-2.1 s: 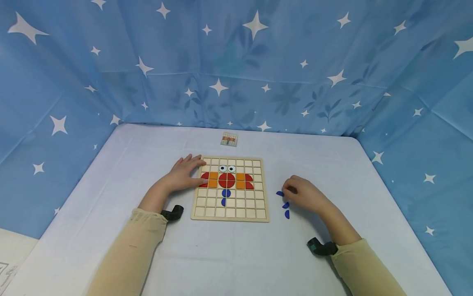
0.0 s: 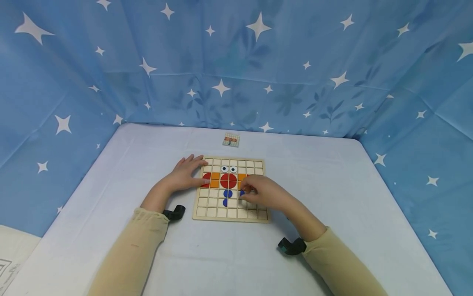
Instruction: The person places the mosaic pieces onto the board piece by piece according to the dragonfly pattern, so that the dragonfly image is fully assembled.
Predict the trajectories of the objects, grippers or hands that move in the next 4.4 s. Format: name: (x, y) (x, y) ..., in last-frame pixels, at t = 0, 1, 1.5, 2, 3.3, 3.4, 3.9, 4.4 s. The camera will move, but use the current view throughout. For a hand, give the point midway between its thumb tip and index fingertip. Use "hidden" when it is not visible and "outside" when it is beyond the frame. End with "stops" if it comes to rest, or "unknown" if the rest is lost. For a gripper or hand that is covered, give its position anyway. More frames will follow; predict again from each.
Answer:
blue semicircle mosaic piece: (242, 193) (231, 202) stops
blue semicircle mosaic piece: (287, 206) (287, 206) (287, 206) hidden (287, 206) (287, 205) (280, 197) (280, 196)
right hand: (245, 195) (234, 203) (236, 202) (243, 196) (293, 205) (292, 205) (288, 200) (288, 198)

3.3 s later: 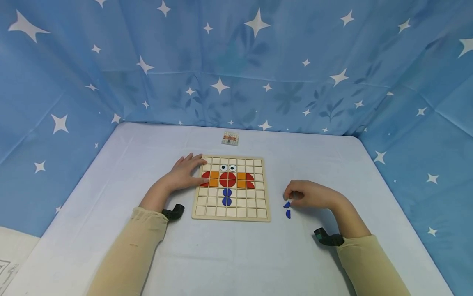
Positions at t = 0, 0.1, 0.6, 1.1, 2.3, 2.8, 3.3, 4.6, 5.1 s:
blue semicircle mosaic piece: (287, 205) (286, 204) (280, 196) (279, 195) (275, 189) (249, 193) (226, 202) (224, 210) (224, 211)
right hand: (292, 203) (292, 204) (287, 198) (287, 197) (280, 192) (254, 195) (232, 203) (227, 212) (256, 200)

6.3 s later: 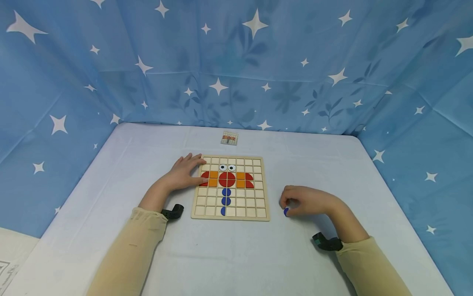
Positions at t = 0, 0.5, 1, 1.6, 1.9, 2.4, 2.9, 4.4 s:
blue semicircle mosaic piece: (286, 211) (281, 194) (279, 196) (280, 197) (280, 196) (264, 194) (238, 200) (228, 211)
right hand: (289, 212) (286, 194) (288, 198) (283, 200) (283, 198) (268, 197) (241, 203) (233, 210)

